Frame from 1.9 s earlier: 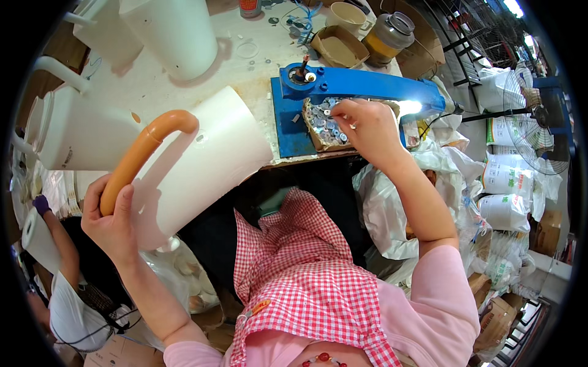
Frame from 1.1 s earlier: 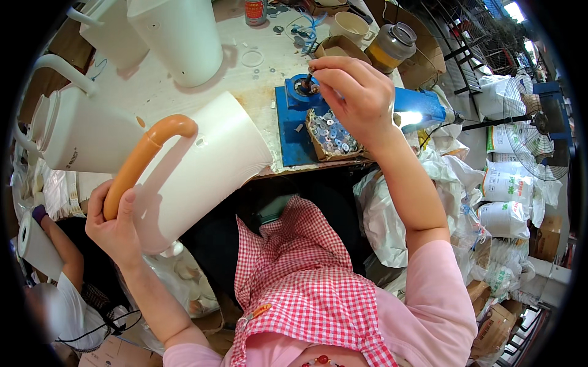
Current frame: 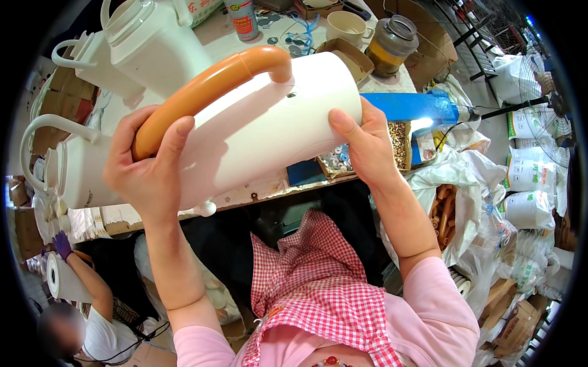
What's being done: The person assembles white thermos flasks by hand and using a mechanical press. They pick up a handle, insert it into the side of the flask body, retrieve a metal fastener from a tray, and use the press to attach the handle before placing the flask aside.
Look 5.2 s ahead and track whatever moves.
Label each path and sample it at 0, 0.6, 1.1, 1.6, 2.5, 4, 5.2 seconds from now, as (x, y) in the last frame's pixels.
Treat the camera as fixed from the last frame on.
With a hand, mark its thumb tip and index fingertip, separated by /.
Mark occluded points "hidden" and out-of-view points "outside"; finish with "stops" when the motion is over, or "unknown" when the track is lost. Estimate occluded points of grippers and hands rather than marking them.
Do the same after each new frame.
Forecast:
white thermos flask with orange handle: (257, 128) (236, 136) (221, 132) (219, 134) (208, 118) (319, 250) (121, 229)
white threaded base cap: hidden hidden hidden hidden hidden (402, 220) (160, 241)
left hand: (186, 114)/(159, 107) (274, 65)/(244, 74) (277, 82)/(249, 84) (277, 94)/(240, 87) (244, 77)/(223, 77) (284, 304)/(281, 291) (132, 285)/(124, 271)
right hand: (335, 109)/(318, 95) (311, 108)/(296, 105) (308, 101)/(293, 99) (307, 104)/(292, 100) (335, 131)/(348, 116) (402, 267)/(418, 230) (390, 175)/(374, 175)

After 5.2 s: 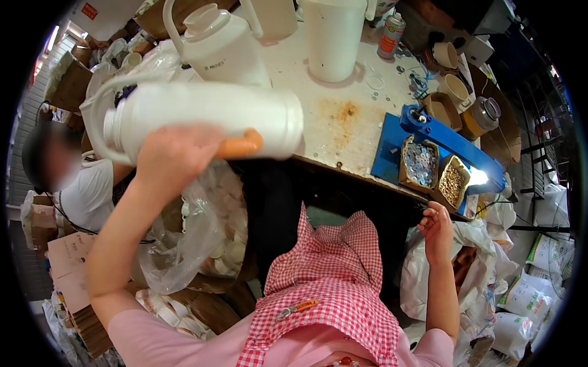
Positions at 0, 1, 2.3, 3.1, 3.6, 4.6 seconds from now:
white thermos flask with orange handle: (202, 117) (179, 64) stops
white thermos flask body: (333, 35) (339, 33) (331, 231) (334, 224) (336, 224) (340, 224)
white threaded base cap: (290, 124) hidden (211, 90) stops
brass screw: hidden hidden hidden (449, 186) (453, 157) (425, 103)
left hand: (201, 152)/(212, 131) outside (270, 214)/(271, 198) (275, 192)/(280, 183) (280, 191)/(283, 179) (284, 191)/(288, 175)
right hand: (443, 207)/(431, 203) (397, 214)/(392, 213) (424, 155)/(423, 155) (449, 190)/(450, 189) (453, 161)/(456, 157) (425, 104)/(428, 98)

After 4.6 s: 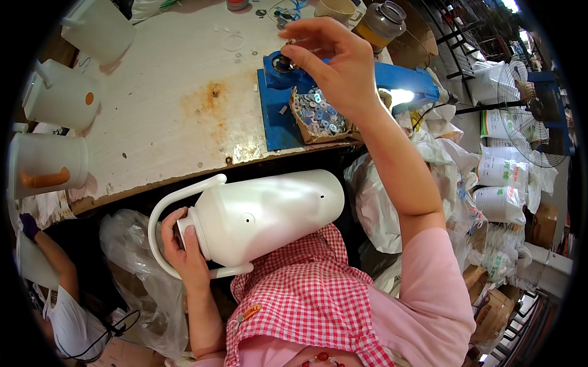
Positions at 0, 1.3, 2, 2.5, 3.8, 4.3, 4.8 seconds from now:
white thermos flask body: (266, 217) (229, 222) (233, 87) (320, 74) (334, 72) (344, 78) (323, 71)
left hand: (189, 229)/(182, 211) (123, 259)/(125, 242) (87, 131)/(102, 114) (195, 62)/(210, 57) (249, 53)/(253, 18) (272, 60)/(271, 30) (274, 35)/(267, 19)
right hand: (288, 45)/(291, 34) (302, 51)/(301, 49) (352, 79)/(340, 67) (417, 105)/(409, 88) (398, 158)/(398, 161) (419, 183)/(416, 177) (438, 214)/(430, 203)

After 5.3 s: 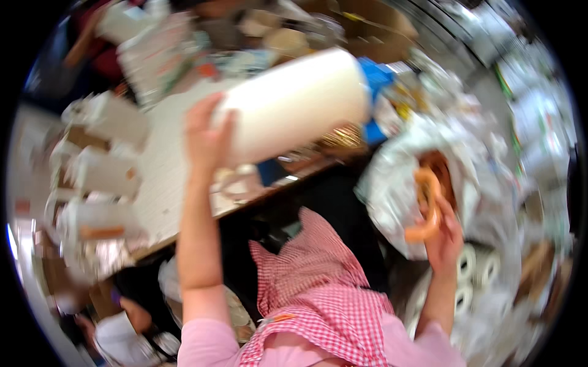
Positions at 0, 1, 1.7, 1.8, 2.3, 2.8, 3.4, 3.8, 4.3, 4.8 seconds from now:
white thermos flask body: (289, 106) (269, 127) (265, 135) (266, 132) (258, 130) (256, 135) (284, 119) (238, 131) (200, 235) (207, 222)
orange plastic handle: (430, 204) (256, 75) (237, 78) (239, 76) (240, 81) (237, 84) (259, 64) (178, 81) (169, 218) (174, 214)
brass screw: hidden hidden hidden hidden hidden hidden hidden hidden (345, 123) (232, 110)
left hand: (230, 114)/(220, 98) (252, 115)/(232, 97) (254, 114)/(235, 97) (256, 115)/(237, 97) (256, 118)/(232, 96) (253, 121)/(228, 96) (245, 79)/(236, 77) (163, 106)/(159, 108) (162, 241)/(151, 236) (167, 236)/(155, 232)
right hand: (449, 221)/(436, 194) (235, 90)/(251, 87) (230, 95)/(242, 85) (234, 97)/(243, 81) (236, 105)/(246, 81) (229, 110)/(242, 84) (347, 72)/(345, 71) (364, 119)/(363, 122) (345, 124)/(348, 121) (235, 101)/(237, 101)

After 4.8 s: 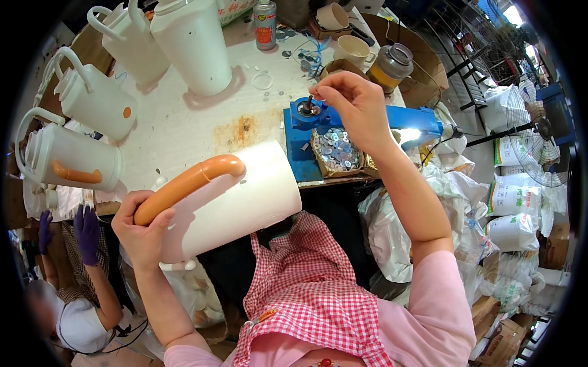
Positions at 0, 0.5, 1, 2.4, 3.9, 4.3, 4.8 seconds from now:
white thermos flask body: (228, 204) (224, 205) (224, 202) (226, 199) (280, 120) (277, 124) (283, 131)
orange plastic handle: (187, 183) (180, 185) (170, 182) (174, 182) (241, 70) (241, 73) (266, 64)
small metal washer: hidden hidden (329, 143) (313, 89) hidden hidden hidden
left hand: (171, 208)/(154, 198) (167, 212)/(149, 202) (156, 212)/(140, 202) (160, 211)/(141, 201) (221, 89)/(203, 83) (252, 80)/(232, 78) (299, 70)/(279, 74)
right hand: (322, 88)/(321, 88) (311, 94)/(312, 93) (335, 146)/(335, 141) (324, 94)/(325, 93) (342, 114)/(327, 104) (336, 114)/(322, 110) (328, 106)/(311, 102)

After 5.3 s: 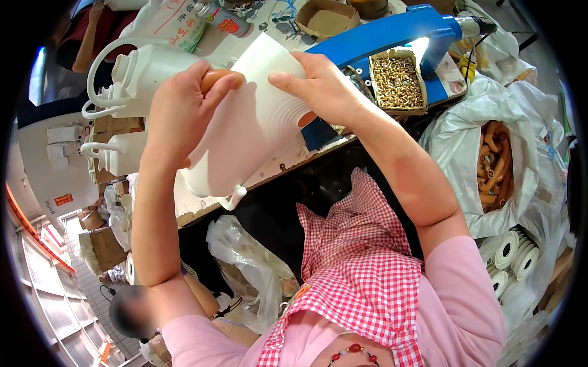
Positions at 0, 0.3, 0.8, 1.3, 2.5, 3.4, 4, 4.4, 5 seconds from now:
white thermos flask body: (243, 124) (247, 119) (240, 122) (250, 125) (336, 189) (343, 225) (321, 220) (316, 216) (211, 243)
orange plastic handle: (206, 84) (207, 86) (204, 87) (176, 99) (263, 211) (311, 244) (325, 246) (333, 242) (205, 257)
white threaded base cap: hidden hidden hidden hidden (520, 245) (364, 149) (356, 159) (344, 149) (229, 201)
left hand: (236, 76)/(213, 87) (237, 78)/(209, 90) (231, 79)/(210, 86) (180, 105)/(182, 94) (277, 216)/(277, 207) (308, 261)/(300, 240) (319, 268)/(307, 239) (333, 265)/(316, 245) (202, 267)/(186, 251)
right hand: (272, 76)/(270, 73) (271, 77)/(271, 75) (268, 76)/(269, 73) (291, 88)/(303, 74) (507, 250)/(525, 243) (394, 204)/(396, 138) (374, 197)/(364, 152) (344, 169)/(352, 136) (411, 39)/(360, 27)

